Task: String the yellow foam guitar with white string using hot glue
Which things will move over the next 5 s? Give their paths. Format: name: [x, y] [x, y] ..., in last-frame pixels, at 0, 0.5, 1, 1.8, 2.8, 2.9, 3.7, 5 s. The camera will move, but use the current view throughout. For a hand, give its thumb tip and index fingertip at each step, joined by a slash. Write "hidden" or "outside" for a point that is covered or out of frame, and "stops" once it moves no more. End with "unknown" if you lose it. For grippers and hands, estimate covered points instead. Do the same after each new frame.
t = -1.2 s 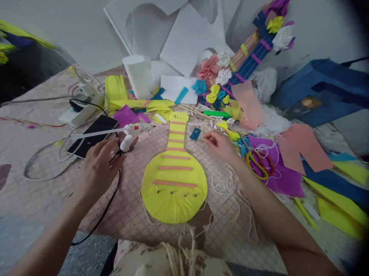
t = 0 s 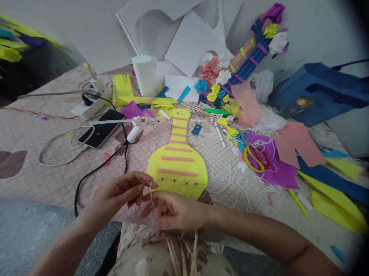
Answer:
long white string: [153, 195] [172, 210] [215, 184] [199, 131] [191, 133] [192, 134] [193, 144] [215, 164]
left hand: [145, 185]/[151, 181] [159, 200]/[164, 201] [162, 195]/[166, 196] [153, 179]/[156, 177] [155, 173]/[160, 175] [155, 173]/[159, 175] [157, 171]/[161, 171] [173, 123]/[179, 120]
right hand: [150, 233]/[140, 210] [179, 220]/[183, 227] [235, 181]/[238, 185] [206, 117]/[208, 120] [177, 109]/[177, 110] [180, 110]/[179, 111] [186, 120]/[185, 122] [188, 132]/[187, 134]

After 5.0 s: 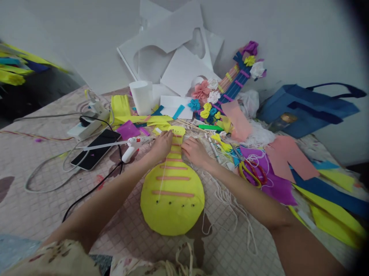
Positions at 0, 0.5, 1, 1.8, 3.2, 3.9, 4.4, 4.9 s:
long white string: [212, 181] [212, 180] [214, 184] [200, 191] [182, 205] [192, 203] [196, 186] [198, 166]
left hand: [168, 141]/[174, 137] [169, 142]/[174, 138] [169, 140]/[173, 138] [176, 146]/[178, 138] [166, 206]/[170, 205] [166, 220]/[174, 212] [162, 218]/[169, 211] [154, 211]/[162, 205]
right hand: [183, 150]/[182, 151] [183, 149]/[182, 151] [182, 153]/[182, 155] [178, 172]/[179, 175] [187, 208]/[186, 211] [180, 193]/[182, 198] [175, 173]/[176, 176] [179, 152]/[181, 153]

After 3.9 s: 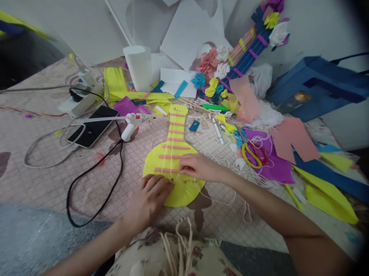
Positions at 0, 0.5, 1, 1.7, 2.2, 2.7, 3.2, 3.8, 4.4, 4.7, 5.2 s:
long white string: [193, 179] [197, 164] [200, 145] [202, 135] [203, 137] [206, 142] [204, 136] [212, 142] stops
left hand: [168, 194]/[176, 187] [164, 192]/[171, 186] [156, 186]/[164, 181] [155, 186]/[163, 181] [155, 185]/[163, 180] [159, 178]/[171, 171] [169, 173]/[180, 167] [167, 168]/[176, 162] [162, 142]/[167, 143] [151, 144]/[156, 145] [130, 131]/[124, 125]
right hand: [182, 171]/[184, 175] [176, 152]/[178, 155] [180, 132]/[182, 133] [179, 108]/[179, 109] [178, 108]/[178, 108] [178, 108]/[178, 108] [179, 106]/[179, 106] [219, 152]/[215, 154] [194, 132]/[192, 132] [192, 124]/[193, 125] [195, 120]/[194, 121]

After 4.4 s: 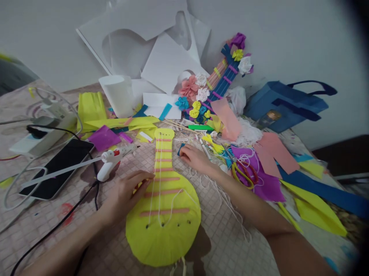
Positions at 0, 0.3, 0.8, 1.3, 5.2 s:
white hot glue gun: [110, 162] [110, 162] [112, 158] [111, 156] [118, 165]
small metal screw: hidden [179, 153] [179, 152] [166, 146] [160, 133]
left hand: [148, 181]/[155, 179] [134, 187]/[142, 185] [108, 170]/[101, 162] [120, 168]/[122, 165] [121, 175]/[117, 177]
right hand: [183, 157]/[181, 158] [180, 152]/[181, 152] [183, 154]/[182, 153] [169, 148]/[170, 148] [166, 132]/[163, 135]

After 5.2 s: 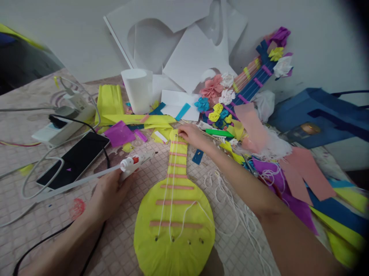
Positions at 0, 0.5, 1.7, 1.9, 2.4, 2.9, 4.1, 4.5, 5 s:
white hot glue gun: [131, 164] [129, 164] [128, 164] [128, 164] [125, 168] [125, 168] [128, 163] [127, 145] [155, 125]
long white string: [219, 192] [219, 192] [219, 192] [219, 192] [194, 213] [189, 204] [176, 178] [177, 172] [177, 171]
left hand: [134, 175]/[129, 177] [132, 173]/[129, 169] [133, 173]/[127, 169] [133, 174]/[127, 168] [124, 185]/[119, 168] [171, 250]/[186, 238] [128, 178]/[124, 172] [137, 157]/[137, 156] [159, 135]/[156, 139]
right hand: [182, 134]/[180, 137] [190, 135]/[185, 132] [195, 149]/[194, 147] [194, 188]/[198, 190] [191, 206]/[193, 209] [189, 197]/[189, 202] [177, 139]/[180, 141] [180, 134]/[181, 136] [183, 142]/[183, 145]

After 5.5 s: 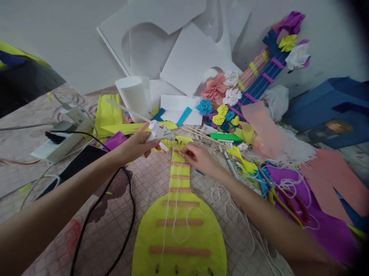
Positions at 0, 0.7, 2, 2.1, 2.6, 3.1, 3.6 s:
white hot glue gun: [158, 132] [157, 131] [158, 129] [158, 129] [150, 129] [132, 168] [132, 175]
left hand: [161, 141]/[159, 148] [160, 140]/[156, 147] [158, 139]/[151, 145] [159, 139]/[152, 145] [152, 140]/[150, 146] [133, 178]/[132, 178] [133, 184]/[136, 168]
right hand: [183, 154]/[185, 158] [186, 148]/[186, 150] [185, 149]/[185, 151] [185, 148]/[185, 150] [181, 139]/[182, 141] [181, 138]/[182, 140] [181, 138]/[179, 140]

